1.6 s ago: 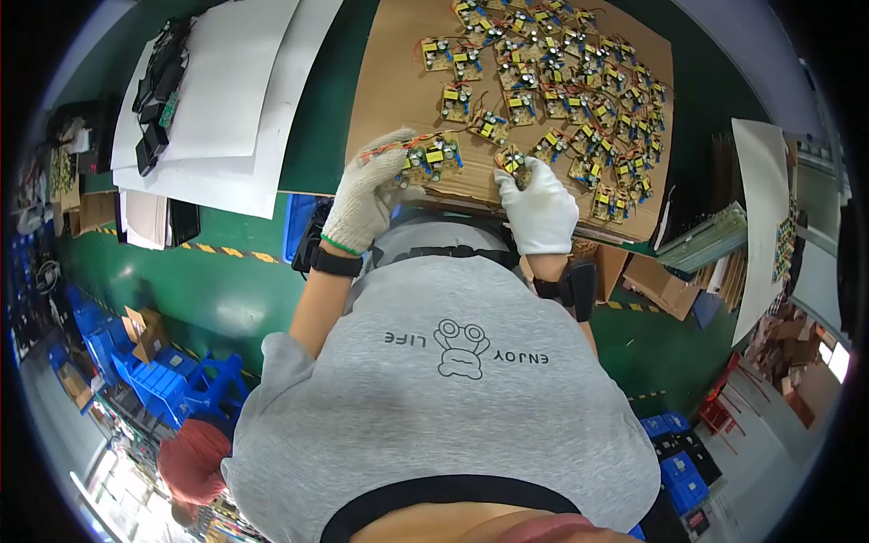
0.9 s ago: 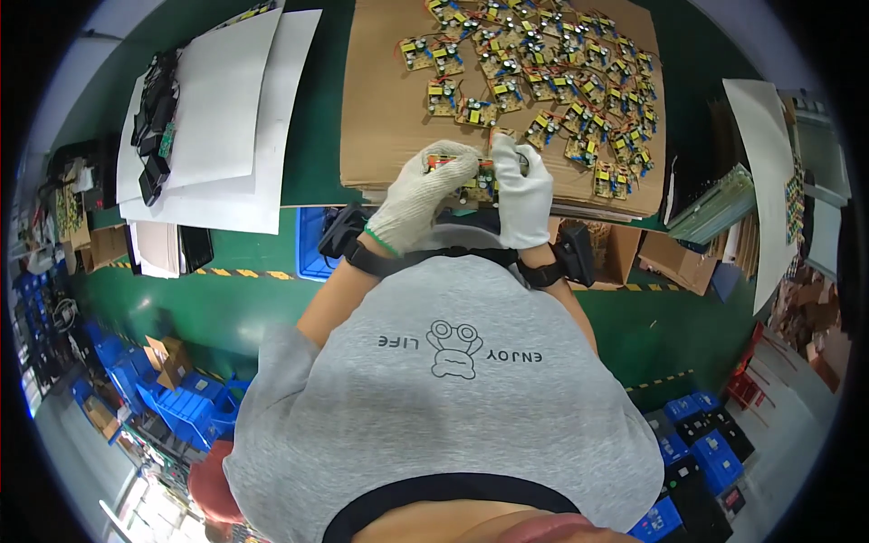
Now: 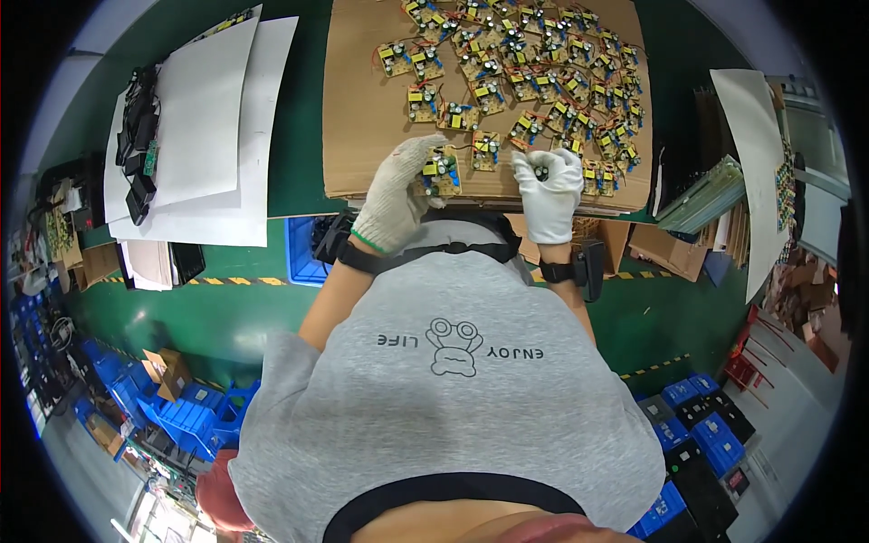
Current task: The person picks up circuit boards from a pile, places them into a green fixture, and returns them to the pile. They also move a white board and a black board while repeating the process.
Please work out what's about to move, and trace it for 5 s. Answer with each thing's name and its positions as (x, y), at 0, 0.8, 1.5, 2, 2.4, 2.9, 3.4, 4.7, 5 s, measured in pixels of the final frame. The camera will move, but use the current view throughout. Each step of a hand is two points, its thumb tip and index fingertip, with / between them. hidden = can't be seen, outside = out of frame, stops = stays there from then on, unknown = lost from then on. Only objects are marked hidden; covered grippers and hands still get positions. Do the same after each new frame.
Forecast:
small yellow circuit board: (540, 171) (510, 155) stops
small yellow circuit board: (440, 171) (445, 171) (466, 188) (553, 162) (539, 161) (529, 152) (504, 163) hidden hidden
small yellow circuit board: hidden hidden hidden hidden (413, 154) (420, 132) (396, 109) hidden hidden
strip of joined circuit boards: hidden hidden hidden hidden hidden hidden (810, 215) (762, 243) (730, 218)
left hand: (420, 149)/(438, 140) (414, 139)/(445, 150) (432, 124)/(471, 161) (441, 139)/(422, 128) (430, 172)/(406, 135) (437, 148)/(408, 125) (389, 110)/(367, 102) (607, 59)/(578, 36) (644, 77)/(626, 52)
right hand: (520, 160)/(534, 161) (503, 175)/(510, 148) (484, 160)/(479, 167) (526, 170)/(577, 154) (514, 175)/(563, 150) (520, 159)/(560, 136) (698, 192)/(714, 191) (745, 240)/(748, 233) (692, 219)/(699, 224)

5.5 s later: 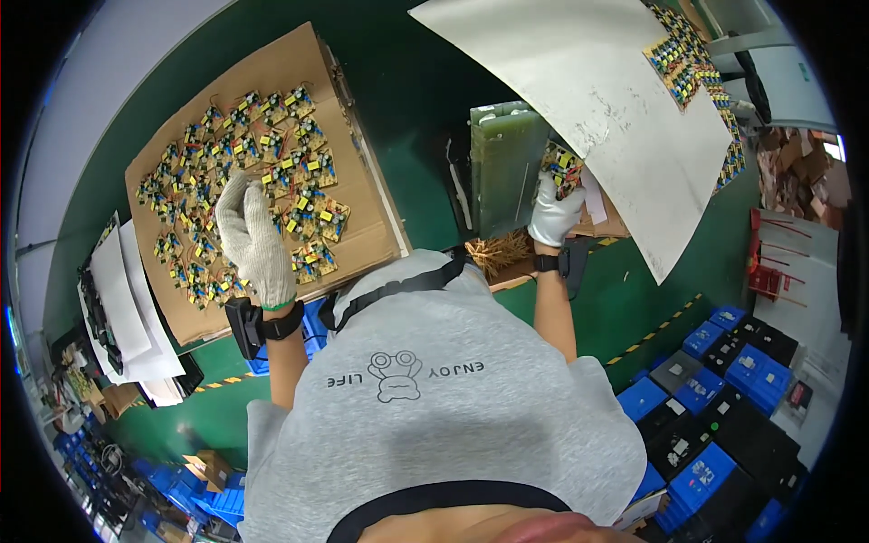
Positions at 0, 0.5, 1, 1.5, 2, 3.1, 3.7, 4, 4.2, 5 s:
strip of joined circuit boards: (561, 168) (559, 170) (561, 169) (561, 169) (535, 216) (150, 357) (129, 358) (127, 350) (132, 352) (134, 355)
left hand: (250, 189)/(240, 176) (306, 178)/(298, 158) (367, 187)/(365, 167) (399, 201)/(398, 183) (421, 214)/(410, 179) (172, 331)/(179, 303) (147, 340)/(152, 318) (146, 328)/(153, 306) (160, 317)/(166, 302) (153, 329)/(159, 314)
right hand: (538, 170)/(562, 180) (547, 160)/(569, 167) (548, 156)/(572, 162) (546, 151)/(564, 171) (533, 196)/(530, 193) (223, 250)/(238, 227) (182, 290)/(172, 270) (156, 276)/(156, 264) (154, 293)/(166, 290) (207, 310)/(199, 295)

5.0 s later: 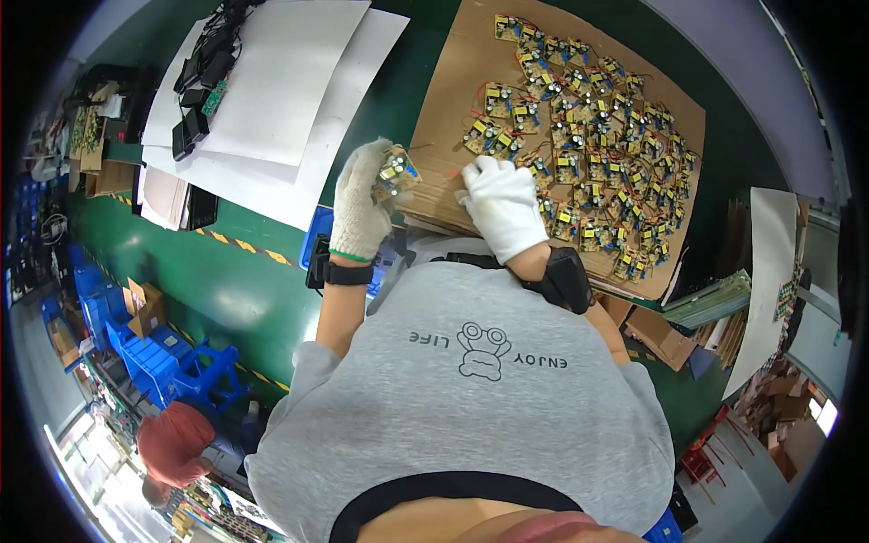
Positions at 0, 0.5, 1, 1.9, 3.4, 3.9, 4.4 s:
strip of joined circuit boards: (395, 174) (461, 185) (400, 161) (440, 136) hidden hidden hidden
left hand: (381, 156)/(390, 144) (411, 144)/(447, 166) (375, 122)/(391, 135) (427, 138)/(428, 112) (503, 171)/(481, 150) unknown
right hand: (464, 200)/(472, 178) (429, 180)/(449, 164) (422, 210)/(432, 185) (444, 192)/(441, 174) (780, 304)/(771, 305) (776, 283)/(771, 287) (770, 298)/(773, 293)

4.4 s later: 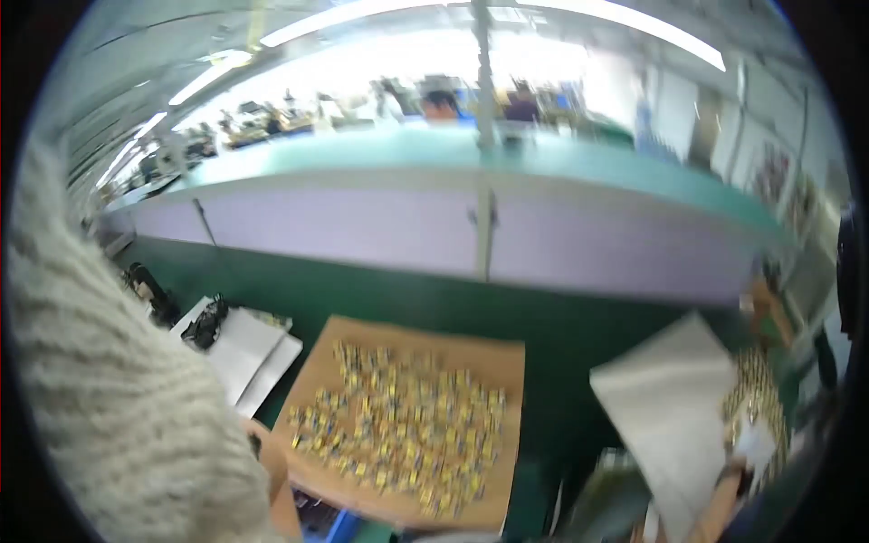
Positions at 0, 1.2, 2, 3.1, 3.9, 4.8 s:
strip of joined circuit boards: hidden (612, 522) (632, 502) (503, 516) (306, 436) (275, 389)
left hand: (381, 513)/(428, 465) (498, 435)/(505, 401) (520, 524)/(538, 505) (487, 513)/(506, 497) (289, 435)/(304, 426) (268, 386)/(281, 380)
right hand: (752, 416)/(753, 408) (598, 526)/(610, 525) (617, 503)/(648, 498) (549, 484)/(538, 501) (416, 399)/(428, 392) (324, 360)/(332, 360)

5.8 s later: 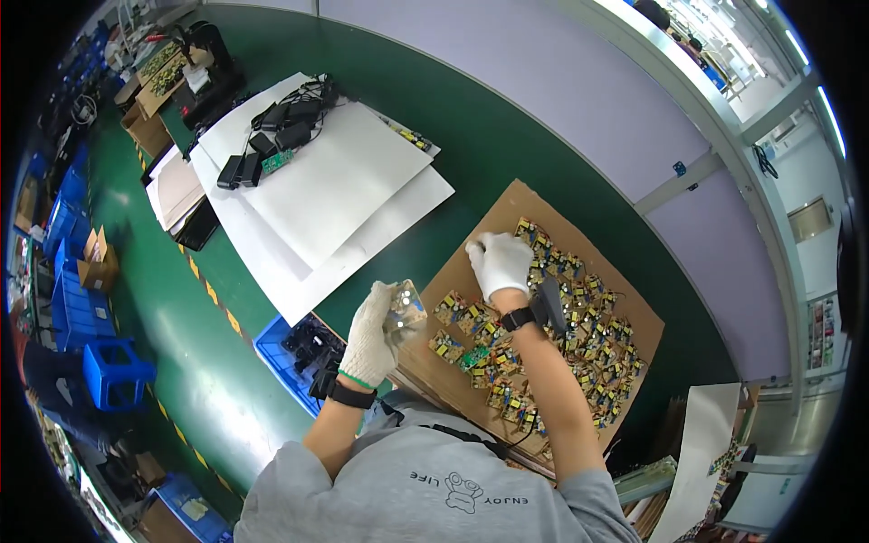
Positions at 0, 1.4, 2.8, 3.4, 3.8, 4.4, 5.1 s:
strip of joined circuit boards: (405, 312) (399, 298) (428, 326) (425, 329) (425, 329) (425, 329) hidden
small circuit board with green underside: (475, 358) (475, 358) (476, 348) (447, 347) (449, 353) (449, 353) hidden
left hand: (375, 281)/(405, 287) (375, 264)/(391, 286) (423, 338)/(412, 314) (403, 316)/(402, 301) (391, 325)/(385, 319) (392, 331)/(383, 331) (430, 319)/(423, 287)
right hand: (470, 246)/(482, 241) (460, 256)/(469, 250) (465, 362)/(494, 321) (427, 390)/(432, 365) (453, 389)/(451, 377) (451, 399)/(450, 396) (493, 386)/(505, 384)

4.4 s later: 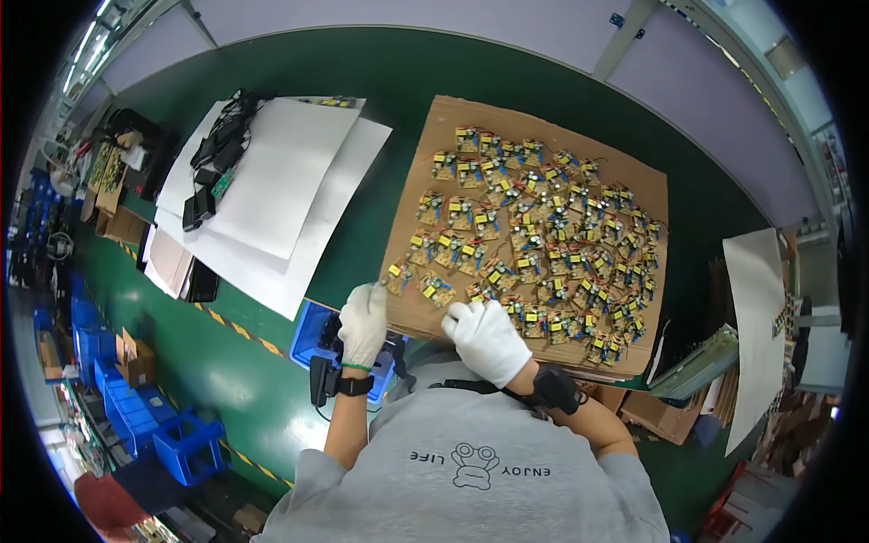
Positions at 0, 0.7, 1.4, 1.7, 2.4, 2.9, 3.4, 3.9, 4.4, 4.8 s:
strip of joined circuit boards: hidden (782, 322) (782, 322) (782, 322) (786, 322) (726, 388) (708, 374) (704, 375) (701, 381) (673, 389)
left hand: (379, 286)/(375, 290) (409, 259)/(389, 231) (389, 245)/(352, 239) (423, 262)/(373, 255) (479, 290)/(435, 280) (582, 276)/(565, 247) (643, 323)/(649, 293) (651, 349)/(661, 324) (655, 367)/(662, 339) (673, 399)/(669, 384)
right hand: (460, 331)/(458, 330) (491, 303)/(505, 296) (743, 365)/(747, 371) (771, 333)/(764, 345) (784, 313)/(782, 310) (712, 387)/(718, 385) (694, 370)/(700, 376) (698, 368)/(701, 373) (695, 376)/(693, 375) (662, 395)/(684, 373)

